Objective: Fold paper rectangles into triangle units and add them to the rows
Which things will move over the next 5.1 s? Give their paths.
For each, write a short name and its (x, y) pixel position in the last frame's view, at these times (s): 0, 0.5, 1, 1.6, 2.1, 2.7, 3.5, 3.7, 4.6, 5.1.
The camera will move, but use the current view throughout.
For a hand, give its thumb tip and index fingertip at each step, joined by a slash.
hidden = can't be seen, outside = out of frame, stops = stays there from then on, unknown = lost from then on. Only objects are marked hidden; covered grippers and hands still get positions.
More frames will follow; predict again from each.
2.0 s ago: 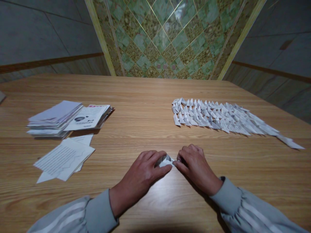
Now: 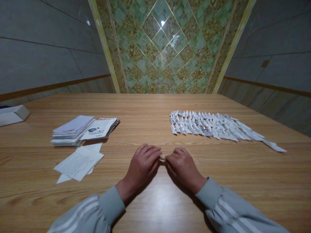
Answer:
folded printed paper: (162, 159) (157, 155) (159, 162) (161, 161) (163, 161) (158, 165) (159, 164) (160, 163) (159, 161) (162, 158)
left hand: (157, 158)/(160, 154) (159, 154)/(159, 159) (160, 157)/(153, 159) (165, 170)/(162, 160) (162, 167)/(159, 157) (157, 163)/(155, 156) (158, 163)/(155, 160) (158, 160)/(157, 159) (161, 164)/(155, 152) (161, 159)/(162, 162)
right hand: (167, 161)/(168, 165) (162, 159)/(163, 169) (160, 162)/(157, 156) (163, 158)/(160, 154) (164, 160)/(163, 151) (166, 165)/(161, 164) (168, 164)/(164, 163) (170, 162)/(166, 164) (163, 165)/(163, 157) (165, 157)/(166, 152)

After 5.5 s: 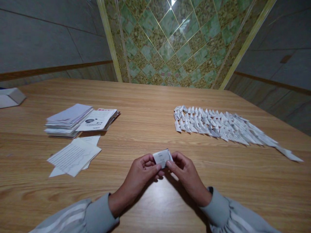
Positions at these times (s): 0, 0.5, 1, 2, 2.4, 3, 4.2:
folded printed paper: (163, 159) (160, 162) (164, 168) (162, 167) (162, 166) (165, 173) (165, 166)
left hand: (165, 165)/(162, 163) (164, 164)/(162, 164) (163, 170)/(162, 175) (160, 166)/(160, 156) (159, 165)/(158, 164) (164, 173)/(164, 177) (165, 169)/(162, 172)
right hand: (167, 161)/(168, 162) (164, 164)/(164, 166) (165, 167)/(165, 166) (167, 166)/(168, 168) (168, 166)/(168, 169) (162, 174)/(166, 173) (169, 163)/(168, 167)

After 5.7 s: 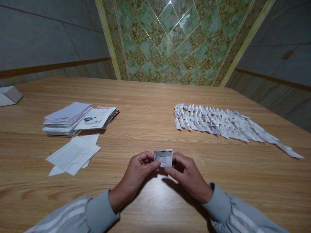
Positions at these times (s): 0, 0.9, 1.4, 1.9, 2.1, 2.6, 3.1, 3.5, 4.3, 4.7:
folded printed paper: (163, 159) (167, 168) (166, 169) stops
left hand: (162, 163)/(157, 165) (163, 169)/(163, 172) (165, 175)/(162, 175) (163, 172)/(162, 174) (162, 168)/(161, 171) (160, 167)/(159, 168) (157, 167)/(156, 169) (159, 166)/(156, 167) (159, 164)/(155, 165) (159, 164)/(155, 164)
right hand: (164, 167)/(166, 168) (167, 174)/(168, 169) (169, 175)/(169, 172) (170, 171)/(169, 171) (169, 168)/(169, 169) (168, 167)/(170, 168) (169, 167)/(170, 168) (168, 167)/(170, 169) (169, 166)/(173, 169) (168, 165)/(173, 168)

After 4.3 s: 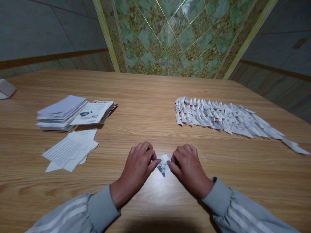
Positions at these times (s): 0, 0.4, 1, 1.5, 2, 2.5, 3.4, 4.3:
folded printed paper: (164, 165) (165, 165) (165, 164) (166, 163) (171, 167) (167, 160) (165, 166) (166, 163)
left hand: (159, 159)/(155, 161) (159, 160)/(155, 160) (160, 160)/(160, 158) (161, 160)/(160, 165) (163, 163)/(162, 169) (160, 159)/(159, 169) (164, 166)/(167, 164) (163, 166)/(162, 164)
right hand: (169, 161)/(173, 164) (168, 160)/(173, 164) (167, 163)/(169, 158) (169, 158)/(172, 158) (168, 161)/(173, 169) (173, 157)/(176, 164) (169, 166)/(171, 167) (169, 160)/(172, 165)

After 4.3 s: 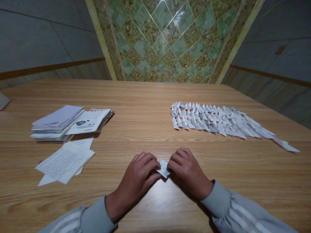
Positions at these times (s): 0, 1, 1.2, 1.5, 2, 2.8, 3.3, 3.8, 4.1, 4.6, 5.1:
folded printed paper: (164, 168) (163, 166) (163, 166) (162, 165) (164, 165) (164, 168) (164, 169) (164, 172) (165, 171) (163, 167) (159, 161)
left hand: (161, 172)/(159, 170) (159, 170)/(156, 173) (158, 168)/(156, 171) (157, 167)/(155, 170) (161, 170)/(165, 167) (162, 171)/(163, 172) (161, 169)/(163, 171) (161, 169)/(162, 172) (159, 168)/(159, 170) (156, 162)/(156, 165) (163, 169)/(159, 167)
right hand: (166, 165)/(170, 170) (166, 168)/(170, 169) (166, 166)/(170, 167) (166, 166)/(170, 166) (166, 166)/(168, 165) (163, 169)/(165, 171) (164, 170)/(165, 172) (165, 170)/(166, 177) (166, 168)/(164, 176) (169, 166)/(168, 178) (167, 168)/(157, 159)

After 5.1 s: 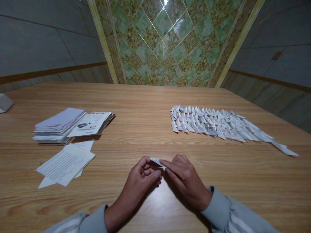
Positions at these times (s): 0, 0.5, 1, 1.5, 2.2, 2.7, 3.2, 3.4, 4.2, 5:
folded printed paper: (158, 164) (161, 169) (163, 170) (160, 167) (159, 173) (160, 177) (159, 178) (160, 177) (163, 176) (165, 177)
left hand: (163, 172)/(158, 170) (163, 174)/(159, 166) (163, 175)/(161, 166) (160, 170)/(158, 165) (161, 175)/(161, 170) (162, 175)/(162, 183) (161, 172)/(160, 178) (161, 173)/(160, 174) (162, 175)/(160, 177) (163, 176)/(162, 183)
right hand: (166, 170)/(157, 162) (163, 174)/(159, 167) (168, 170)/(161, 163) (168, 172)/(161, 169) (163, 171)/(164, 174) (163, 173)/(164, 177) (163, 177)/(167, 180) (163, 175)/(168, 180) (165, 172)/(168, 178) (162, 176)/(165, 176)

